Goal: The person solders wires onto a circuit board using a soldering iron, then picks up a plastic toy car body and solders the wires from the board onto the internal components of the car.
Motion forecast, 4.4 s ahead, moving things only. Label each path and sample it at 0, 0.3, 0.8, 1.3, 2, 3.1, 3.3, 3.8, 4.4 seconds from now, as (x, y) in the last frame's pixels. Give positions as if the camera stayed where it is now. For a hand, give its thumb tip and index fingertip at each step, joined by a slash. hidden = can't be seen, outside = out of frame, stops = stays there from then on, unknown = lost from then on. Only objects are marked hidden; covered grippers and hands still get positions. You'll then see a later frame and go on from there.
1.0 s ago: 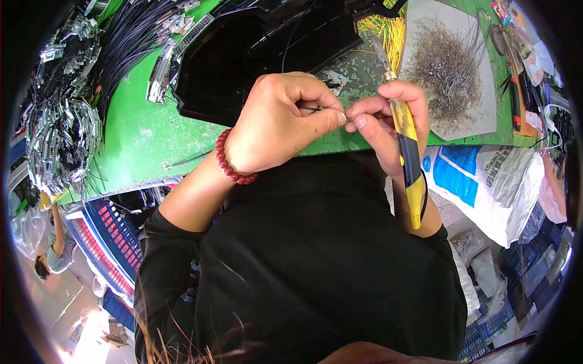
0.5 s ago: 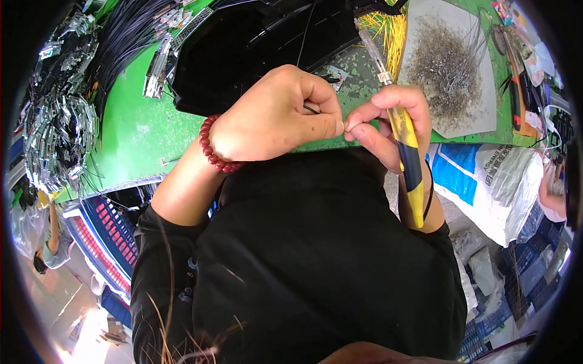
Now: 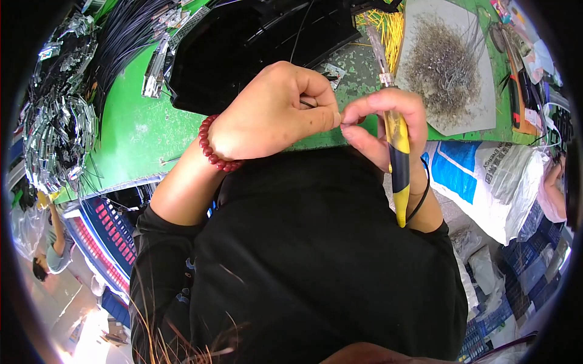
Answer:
yellow and black soldering iron: (395, 127) (394, 126) (473, 157) (484, 161) (456, 151) (413, 126) stops
thin black wire: (308, 104) (308, 107) (284, 39) (328, 79) (288, 39) (300, 42) stops
left hand: (335, 119)/(322, 121) (327, 121)/(318, 120) (324, 85)/(325, 82) (321, 89)/(320, 85) (322, 83)/(322, 79) (322, 80)/(323, 76) stops
right hand: (343, 130)/(366, 100) (347, 124)/(367, 93) (486, 155)/(464, 119) (477, 135)/(479, 133) (449, 139)/(454, 135) (382, 112)/(395, 103) stops

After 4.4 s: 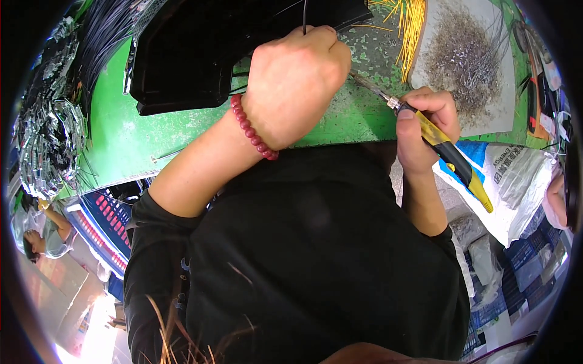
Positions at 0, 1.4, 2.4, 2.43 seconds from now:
yellow and black soldering iron: (427, 130) (402, 89) (508, 77) (505, 78)
black plastic toy car body: (226, 38) (226, 38) outside outside
small circuit board: hidden (352, 63) outside outside
thin black wire: (304, 24) (340, 52) outside outside
left hand: (330, 62)/(329, 62) (329, 58)/(320, 53) unknown
right hand: (396, 112)/(411, 102) (360, 78)/(362, 63) unknown

